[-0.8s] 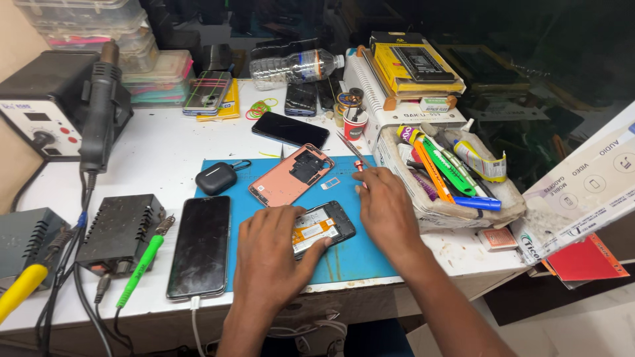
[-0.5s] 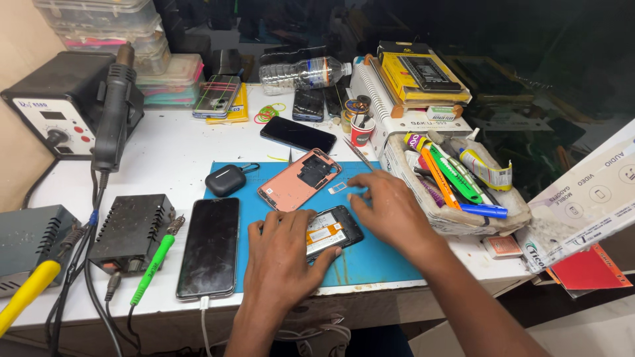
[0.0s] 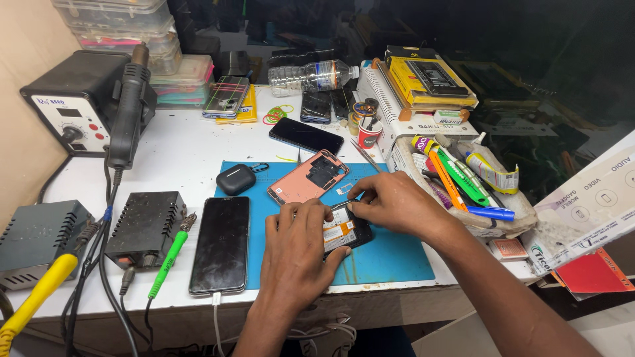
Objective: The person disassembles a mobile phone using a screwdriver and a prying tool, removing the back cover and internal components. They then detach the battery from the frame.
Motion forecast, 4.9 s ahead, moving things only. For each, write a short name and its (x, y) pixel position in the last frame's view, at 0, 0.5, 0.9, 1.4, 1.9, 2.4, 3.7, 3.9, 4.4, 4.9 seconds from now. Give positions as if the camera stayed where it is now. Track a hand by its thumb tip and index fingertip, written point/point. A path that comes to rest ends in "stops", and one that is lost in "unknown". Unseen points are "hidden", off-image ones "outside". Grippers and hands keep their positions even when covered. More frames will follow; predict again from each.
opened phone with exposed battery and orange flex cable: (328, 231) (332, 230) (328, 231) (330, 230) (330, 231) (334, 236) (316, 139) (318, 144) (335, 158) (333, 168)
small black plastic phone cover piece: (361, 225) (362, 235) (362, 230) (362, 223) (363, 221) (349, 173) (325, 214) stops
left hand: (347, 255)/(327, 217) (347, 255)/(329, 218) (346, 255)/(326, 220) (348, 255)/(326, 220) (349, 254)/(326, 217) (352, 260)/(323, 221) (256, 123)/(318, 117) (269, 107)/(338, 110) (303, 116)/(357, 140) (311, 126)/(355, 146)
right hand: (354, 208)/(355, 196) (350, 213)/(358, 200) (349, 214)/(361, 211) (354, 206)/(360, 197) (358, 202)/(359, 197) (365, 168)/(366, 158) (340, 140)/(333, 136) (335, 148)/(332, 146) (353, 143)/(354, 135) (349, 149)/(352, 146)

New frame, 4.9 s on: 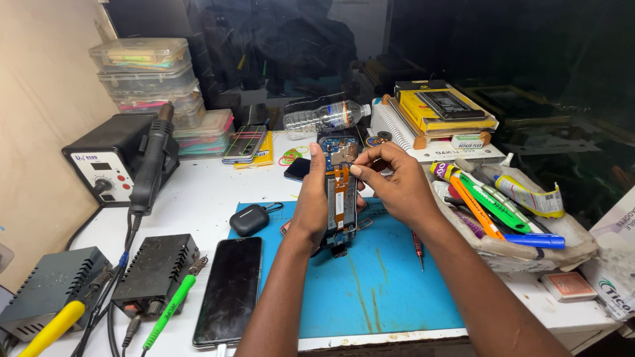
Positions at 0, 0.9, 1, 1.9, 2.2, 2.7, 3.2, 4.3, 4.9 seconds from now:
opened phone with exposed battery and orange flex cable: (339, 190) (341, 190) (340, 192) (344, 191) (308, 186) (297, 192) (292, 191) (320, 188) (329, 163)
left hand: (309, 146)/(361, 166) (318, 148)/(364, 174) (316, 147)/(363, 176) (320, 146)/(363, 178) (246, 165)/(310, 155) (257, 165)/(289, 169) (258, 163)/(283, 169) (290, 143)/(332, 166) (354, 160)/(306, 126)
right hand: (355, 170)/(357, 166) (349, 173)/(357, 169) (349, 175)/(356, 166) (348, 176)/(356, 171) (343, 180)/(343, 175) (332, 208)/(325, 199) (329, 215)/(322, 202) (338, 181)/(334, 164) (362, 156)/(346, 149)

